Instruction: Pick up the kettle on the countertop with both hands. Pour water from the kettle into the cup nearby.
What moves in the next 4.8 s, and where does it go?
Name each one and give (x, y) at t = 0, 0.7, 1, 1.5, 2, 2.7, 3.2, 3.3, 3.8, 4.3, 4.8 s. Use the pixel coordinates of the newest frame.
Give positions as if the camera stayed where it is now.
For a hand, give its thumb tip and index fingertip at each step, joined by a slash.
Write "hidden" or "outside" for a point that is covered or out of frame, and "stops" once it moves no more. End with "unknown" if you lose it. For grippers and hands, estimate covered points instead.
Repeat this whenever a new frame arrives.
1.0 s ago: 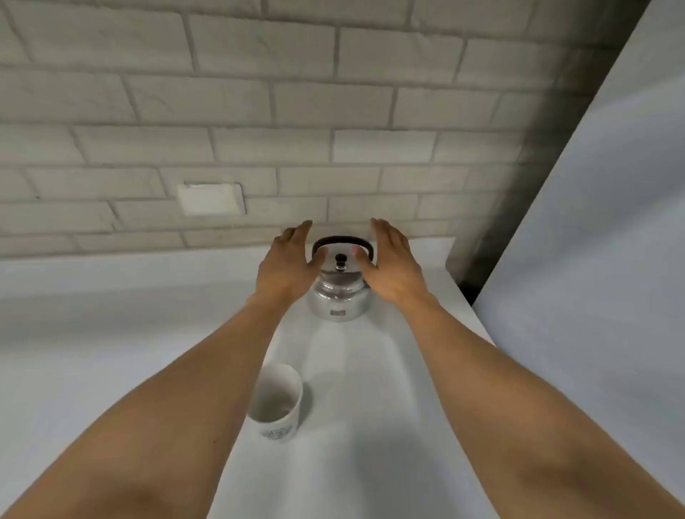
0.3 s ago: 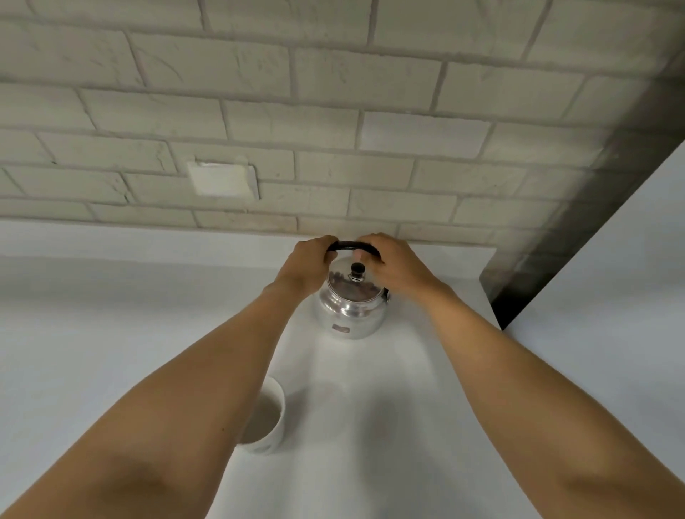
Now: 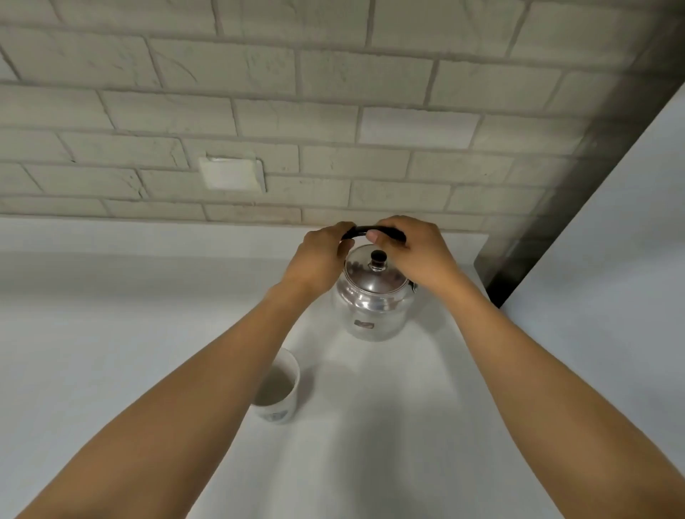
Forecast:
silver metal kettle with black handle: (374, 291) (392, 385) (388, 410) (384, 399) (384, 392) (387, 388) (387, 384) (387, 383) (379, 383) stops
left hand: (348, 240)/(353, 226) (405, 410)/(375, 340) (402, 427)/(363, 357) (384, 404)/(345, 346) (373, 395)/(339, 341) (374, 389)/(342, 337) (369, 384)/(340, 336) (369, 383)/(340, 336) (363, 382)/(337, 334) stops
right hand: (371, 231)/(369, 233) (379, 318)/(379, 312) (362, 342)/(363, 328) (300, 337)/(305, 316) (268, 344)/(274, 319) (260, 340)/(273, 312) (255, 341)/(267, 314) (254, 342)/(265, 314) (246, 340)/(257, 316) stops

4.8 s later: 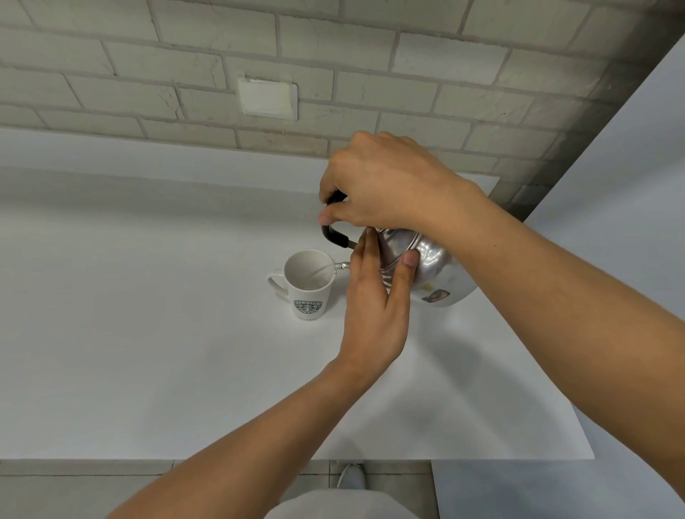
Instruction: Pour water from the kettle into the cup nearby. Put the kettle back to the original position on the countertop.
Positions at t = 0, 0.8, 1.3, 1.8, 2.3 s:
silver metal kettle with black handle: (416, 254) (420, 276) (420, 244) (383, 200) (372, 199)
left hand: (405, 248)/(383, 221) (390, 258)/(382, 243) (391, 193)/(396, 185) (359, 154)/(362, 157) (348, 159)/(352, 160)
right hand: (313, 210)/(321, 195) (407, 199)/(410, 185) (433, 184)/(433, 170) (421, 172)/(412, 157) (404, 171)/(397, 163)

